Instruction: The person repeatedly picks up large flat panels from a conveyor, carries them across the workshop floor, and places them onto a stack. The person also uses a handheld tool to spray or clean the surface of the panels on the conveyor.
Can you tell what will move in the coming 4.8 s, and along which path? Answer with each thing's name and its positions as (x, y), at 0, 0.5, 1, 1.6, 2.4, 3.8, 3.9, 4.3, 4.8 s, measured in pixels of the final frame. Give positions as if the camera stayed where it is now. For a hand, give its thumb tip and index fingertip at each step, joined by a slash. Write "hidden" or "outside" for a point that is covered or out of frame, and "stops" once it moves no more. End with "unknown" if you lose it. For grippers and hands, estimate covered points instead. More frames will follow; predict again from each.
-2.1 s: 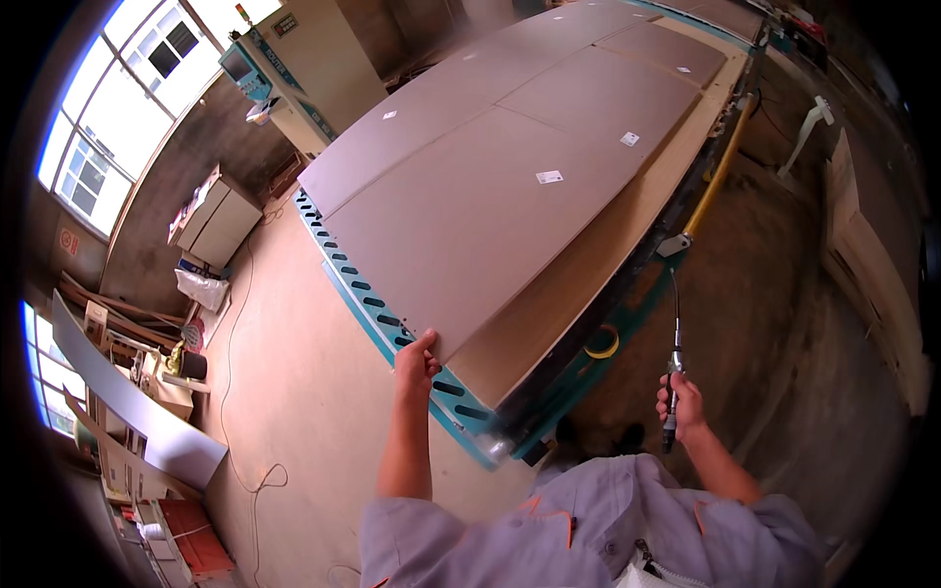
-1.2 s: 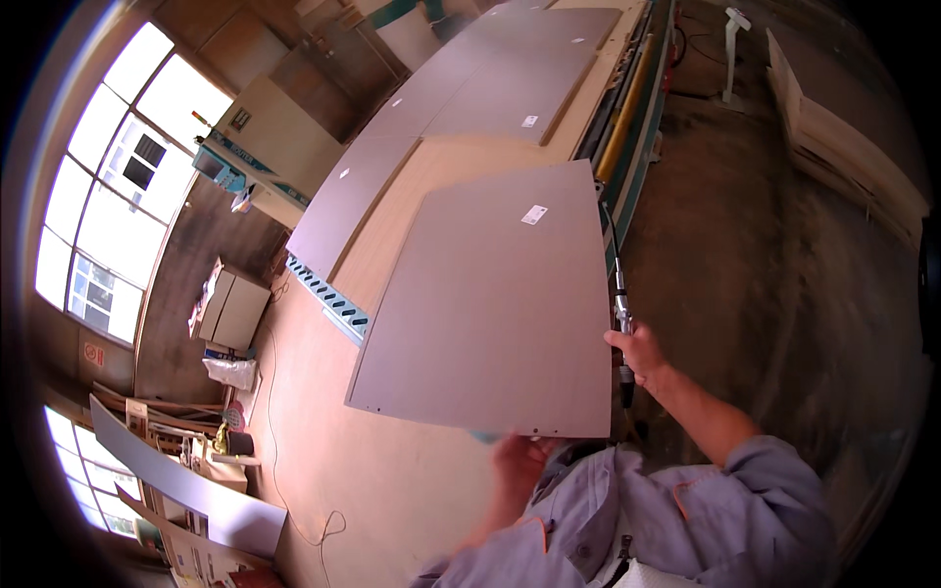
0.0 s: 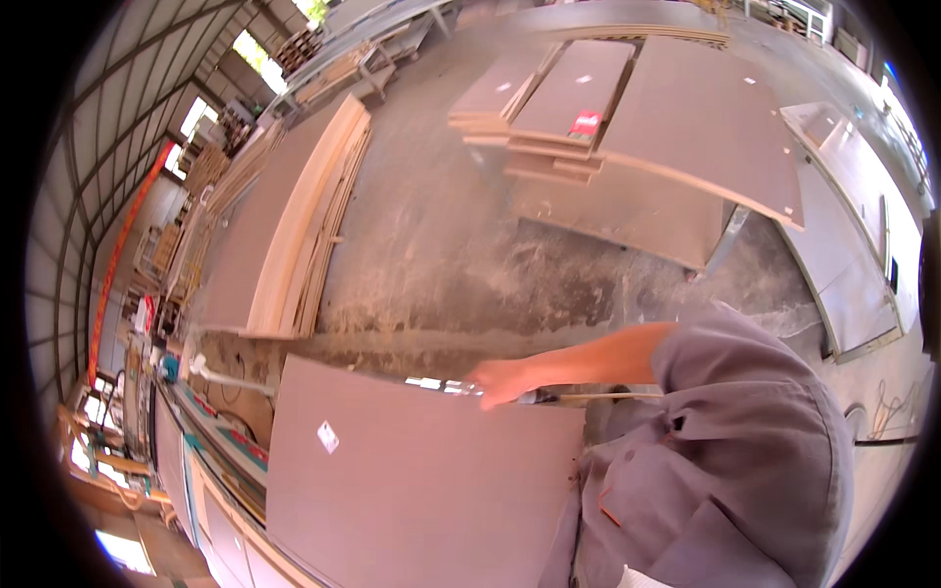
air blow gun with hose: (463, 388) (702, 176) (794, 152) (795, 174) (782, 178) (359, 519) (352, 532) (286, 513) (310, 550)
large mauve panel with white label: (419, 492) (585, 178) (688, 88) (710, 95) (689, 100) stops
large mauve panel with white label: (225, 537) (225, 537) (225, 537) (225, 537) (225, 537) (225, 537) (225, 537) outside outside
left hand: (386, 549)/(395, 540) (437, 246)/(444, 250) (592, 91)/(593, 101) (634, 135)/(603, 125) (625, 158)/(601, 151) outside/(407, 585) outside outside (331, 581)/(339, 587)
right hand: (490, 405)/(469, 401) (702, 197)/(692, 177) (785, 164)/(787, 153) (789, 175)/(788, 180) (775, 175)/(777, 197) (362, 512)/(360, 504) (355, 528)/(359, 517) (287, 523)/(297, 519) (310, 555)/(320, 548)

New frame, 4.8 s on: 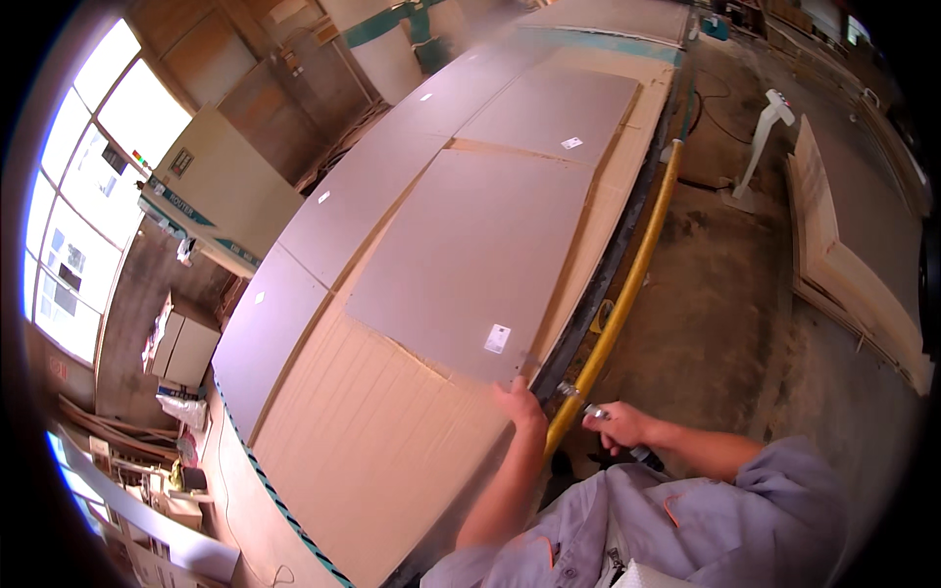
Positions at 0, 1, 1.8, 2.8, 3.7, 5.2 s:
air blow gun with hose: (594, 412) (567, 332) (668, 456) hidden hidden hidden
large mauve panel with white label: (473, 253) (462, 258) (532, 375) hidden hidden hidden
left hand: (521, 378)/(506, 371) (375, 321)/(359, 314) (399, 359)/(410, 367) (842, 483)/(834, 478) unknown
right hand: (586, 419)/(596, 433) (562, 339)/(559, 370) (668, 459)/(644, 483) unknown

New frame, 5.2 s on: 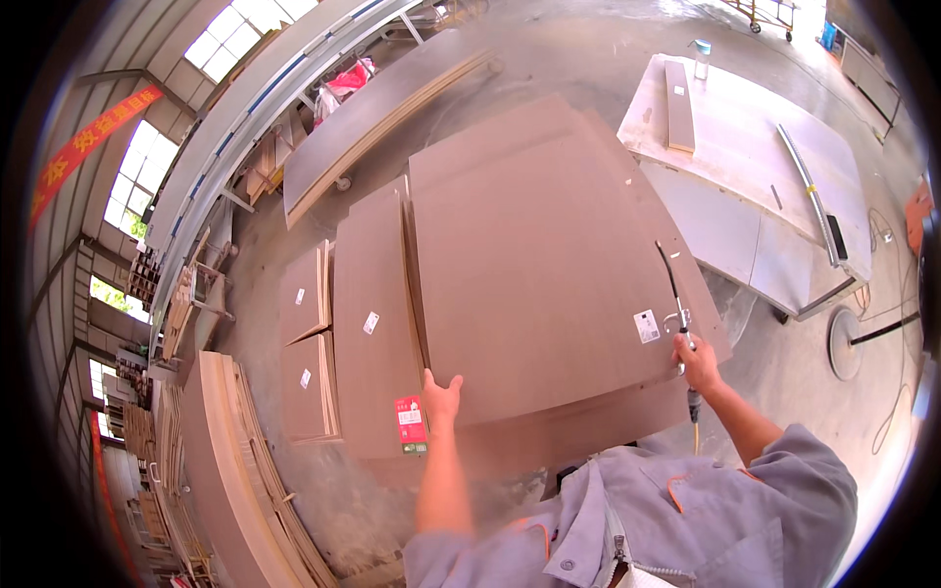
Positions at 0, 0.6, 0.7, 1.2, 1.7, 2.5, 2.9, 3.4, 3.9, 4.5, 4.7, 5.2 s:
air blow gun with hose: (685, 332) (576, 430) (538, 426) (376, 577) outside outside outside outside outside outside outside outside
large mauve panel with white label: (537, 265) outside stops
left hand: (459, 378)/(425, 369) (483, 482)/(460, 465) (480, 532)/(463, 520) outside outside unknown
right hand: (678, 335)/(680, 360) (578, 442)/(598, 455) (531, 424)/(547, 445) (379, 582)/(395, 580) outside outside outside unknown

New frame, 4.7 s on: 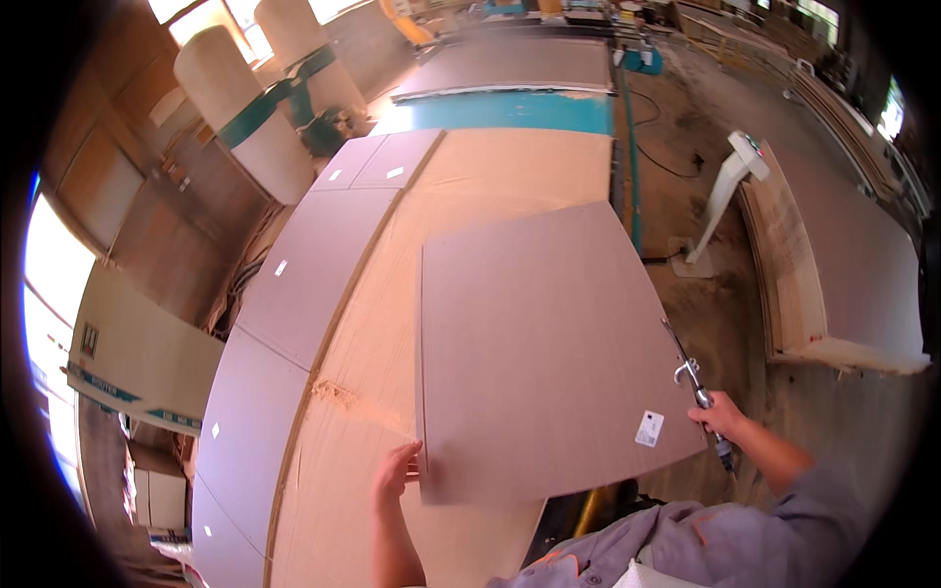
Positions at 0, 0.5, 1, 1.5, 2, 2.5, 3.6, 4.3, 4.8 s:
air blow gun with hose: (698, 388) (781, 502) hidden hidden hidden hidden hidden hidden hidden
large mauve panel with white label: (544, 353) (734, 466) hidden hidden hidden hidden hidden hidden hidden
left hand: (418, 439)/(428, 448) (518, 455)/(525, 447) (862, 451)/(852, 448) unknown
right hand: (691, 415)/(701, 415) (769, 517)/(761, 517) unknown

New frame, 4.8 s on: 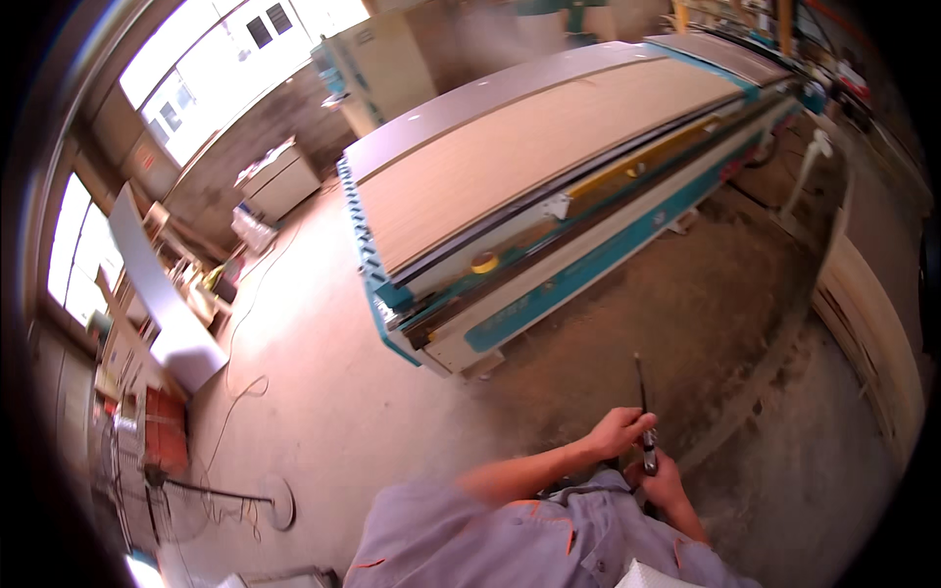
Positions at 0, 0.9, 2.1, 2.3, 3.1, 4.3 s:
air blow gun with hose: (648, 441) (363, 370) (384, 217) (370, 200) (377, 191) (343, 216)
large mauve panel with white label: (407, 134) (407, 134) (407, 134) (407, 134) (408, 142) (377, 163)
left hand: (652, 415)/(645, 431) (333, 412)/(342, 412) (280, 290)/(282, 293) (291, 257)/(293, 260) (358, 166)/(357, 167) (342, 174)/(341, 180)
right hand: (634, 471)/(636, 449) (367, 375)/(368, 367) (384, 216)/(381, 222) (367, 205)/(366, 211) (372, 191)/(370, 199) (341, 216)/(338, 221)

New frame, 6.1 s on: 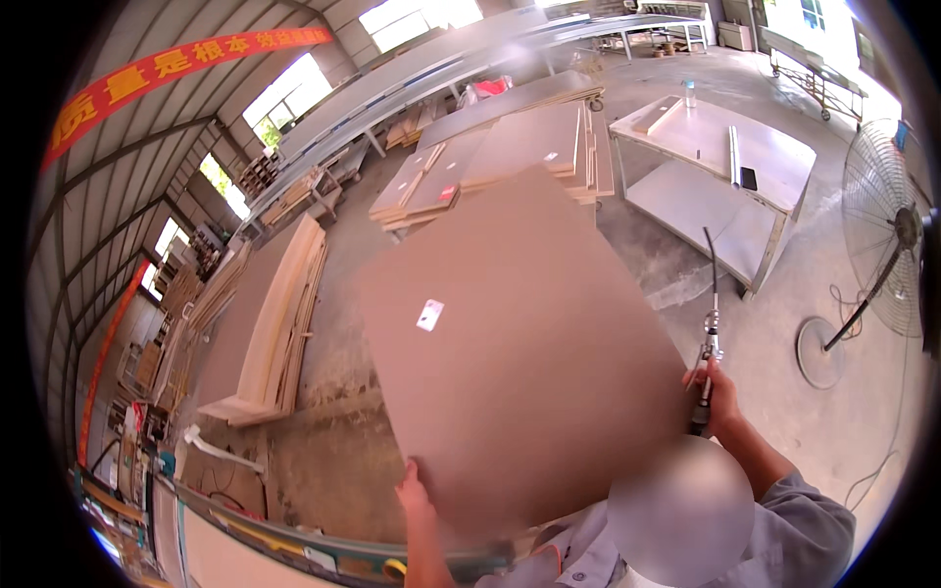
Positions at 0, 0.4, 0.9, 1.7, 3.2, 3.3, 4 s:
air blow gun with hose: (709, 356) (664, 237) (608, 172) (597, 156) (269, 420) (277, 448) (275, 556)
large mauve panel with white label: (522, 353) (534, 213) (509, 164) (507, 132) hidden hidden hidden
left hand: (413, 460)/(419, 460) (437, 279)/(441, 289) (451, 210)/(453, 222) (499, 203)/(495, 186) (352, 487)/(355, 497) (348, 496)/(352, 507) outside
right hand: (716, 357)/(701, 381) (667, 235)/(648, 252) (612, 172)/(598, 184) (595, 156)/(589, 167) (275, 415)/(273, 423) (280, 436)/(277, 444) (273, 549)/(276, 544)

